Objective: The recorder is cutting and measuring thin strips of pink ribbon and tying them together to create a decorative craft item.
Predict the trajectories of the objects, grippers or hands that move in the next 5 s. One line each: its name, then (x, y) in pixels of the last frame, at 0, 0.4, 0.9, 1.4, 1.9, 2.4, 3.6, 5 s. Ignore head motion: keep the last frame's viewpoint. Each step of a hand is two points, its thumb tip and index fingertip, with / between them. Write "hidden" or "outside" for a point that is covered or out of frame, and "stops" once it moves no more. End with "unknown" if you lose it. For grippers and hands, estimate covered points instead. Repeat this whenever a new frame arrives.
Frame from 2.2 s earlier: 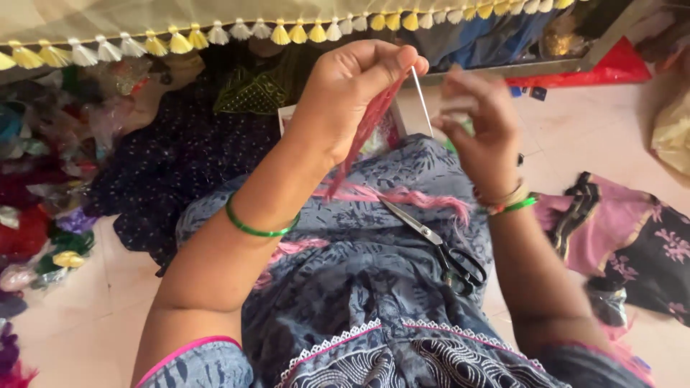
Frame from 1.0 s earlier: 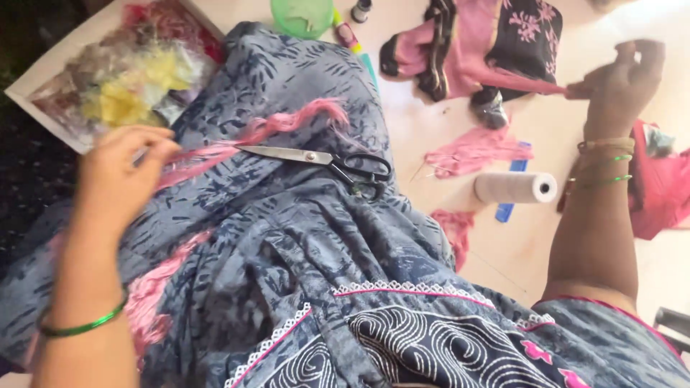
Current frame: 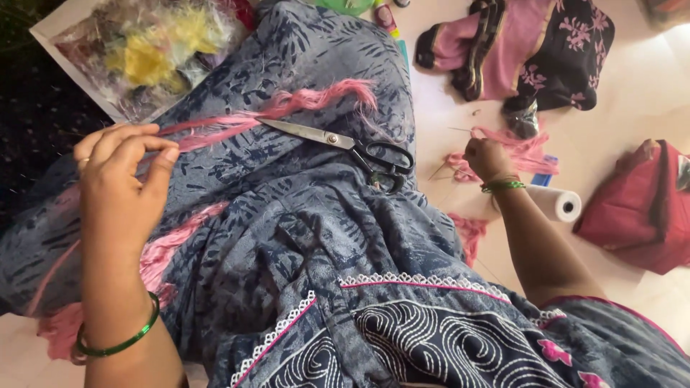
long pink thread strand: (270, 111) (270, 111) (270, 111) (270, 111) (270, 111) (270, 111) (192, 132) outside
pink thread bundle on a needle: (461, 167) (459, 160) (464, 158) (480, 155) (464, 161) (468, 157) (460, 184) (460, 184)
left hand: (173, 153)/(166, 153) (182, 160)/(176, 157) (181, 166)/(174, 162) (180, 166)/(173, 162) (183, 167)/(174, 161) (192, 164)/(179, 157) (125, 158)/(115, 154) outside
right hand: (465, 152)/(470, 152) (470, 157)/(471, 155) (475, 159)/(477, 153) (492, 145)/(489, 139) (470, 154)/(470, 147) (475, 166)/(474, 164) (325, 99)/(318, 83) (125, 144)/(145, 140)

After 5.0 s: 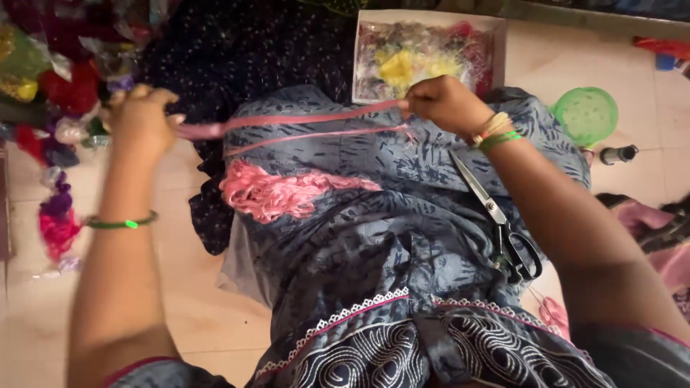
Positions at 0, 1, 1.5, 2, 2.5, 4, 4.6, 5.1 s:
long pink thread strand: (291, 119) (349, 95) (341, 101) (494, 159) (555, 188) (529, 178) (533, 173) (542, 164)
teal comb: outside outside outside outside outside outside (668, 176) (632, 217)
left hand: (178, 114)/(177, 105) (362, 49)/(358, 41) (365, 47)/(362, 39) (392, 150)/(386, 147) (532, 184)/(526, 196) (496, 176)/(490, 178) (498, 173)/(493, 173) (494, 162)/(489, 164)
right hand: (405, 110)/(410, 115) (377, 70)/(367, 90) (407, 77)/(399, 97) (596, 189)/(588, 198) (643, 200)/(627, 207) (617, 221)/(622, 224) (613, 225)/(621, 226) (601, 243)/(609, 241)

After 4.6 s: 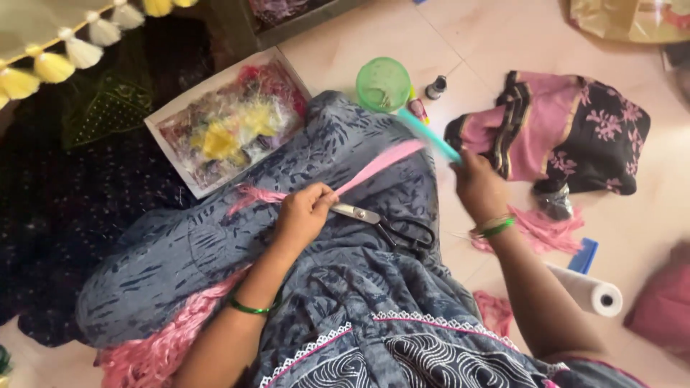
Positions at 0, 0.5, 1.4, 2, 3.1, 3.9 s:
long pink thread strand: (354, 181) (352, 171) (267, 186) (238, 224) (232, 226) (251, 174)
black-handled scissors: (377, 220) (377, 220) (377, 220) (377, 220) (409, 223) (328, 219)
teal comb: (429, 135) (454, 157) (444, 176) (435, 194) stops
left hand: (334, 193)/(333, 194) (323, 188)/(322, 190) (256, 203)/(240, 182) (312, 206)/(313, 198) (245, 166)/(239, 173) (247, 174)/(245, 178)
right hand: (451, 168)/(456, 165) (464, 178)/(470, 171) (328, 165)/(326, 170) (324, 191)/(326, 195) (442, 253)/(436, 236) (351, 265)/(353, 254)

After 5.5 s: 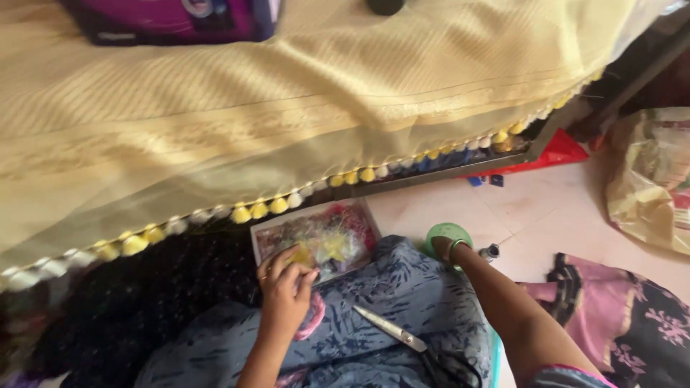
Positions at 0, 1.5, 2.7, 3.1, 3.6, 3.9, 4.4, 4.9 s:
long pink thread strand: (313, 315) (312, 316) outside outside outside outside outside outside
long sewing needle: hidden hidden (404, 296) (392, 309) (388, 314) (393, 322) (393, 328) (391, 330)
left hand: (311, 275)/(304, 276) (314, 284)/(310, 284) (384, 310)/(389, 303) (380, 302)/(381, 295) (381, 307)/(379, 302) (383, 317)/(387, 311) (391, 333)/(393, 323) (392, 325)/(391, 316)
right hand: (439, 258)/(438, 256) (457, 234)/(455, 232) (422, 294)/(416, 284) (399, 322)/(401, 314) (392, 325)/(396, 317) (397, 331)/(400, 321) (404, 331)/(402, 325) (400, 317)/(396, 300)

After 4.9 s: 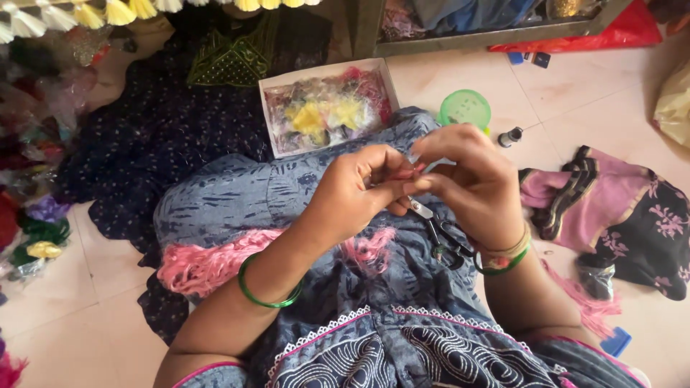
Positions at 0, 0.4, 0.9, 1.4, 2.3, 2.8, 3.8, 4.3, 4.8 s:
long pink thread strand: (369, 246) (371, 243) (430, 127) (366, 92) (412, 141) hidden hidden hidden hidden
long sewing needle: (417, 177) (417, 178) (416, 178) (395, 69) (433, 123) hidden hidden hidden hidden
tangled pink thread skein: (205, 264) (205, 264) (205, 264) (205, 264) (205, 264) (205, 264) (205, 264) (168, 229) (184, 198)
left hand: (413, 184)/(413, 177) (409, 181)/(408, 175) (413, 149)/(414, 144) (386, 27)/(396, 34) (382, 112)/(407, 117) (393, 179)/(384, 180) (163, 196)/(159, 198) (205, 237)/(198, 220) (190, 226)/(180, 205)
right hand: (426, 171)/(424, 153) (435, 167)/(436, 149) (475, 99)/(472, 95) (414, 113)/(418, 89) (431, 129)/(433, 124) unknown

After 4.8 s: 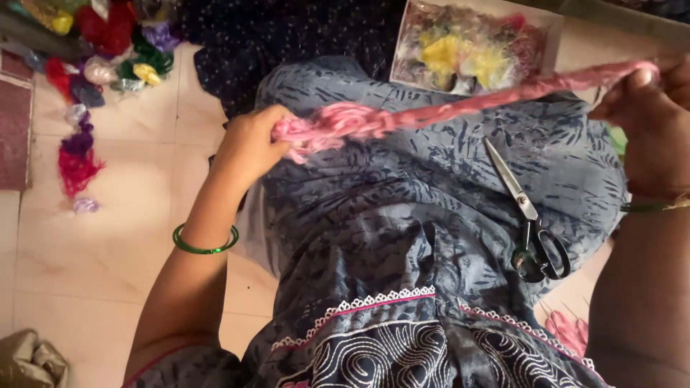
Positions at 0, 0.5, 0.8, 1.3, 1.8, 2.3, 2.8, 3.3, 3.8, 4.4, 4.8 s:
tangled pink thread skein: (361, 122) (419, 116) (467, 160) (531, 127) (492, 127) (439, 150) (520, 161) (561, 147) (602, 146) (533, 148) (163, 195)
left hand: (289, 141)/(288, 116) (265, 130)/(260, 113) (257, 91)/(266, 96) (473, 146)/(476, 124) (391, 63)/(394, 52) (286, 150)/(268, 133) (489, 180)/(495, 143) (483, 138)/(504, 118) (476, 142)/(473, 130) (458, 136)/(475, 134) (12, 49)/(48, 73)

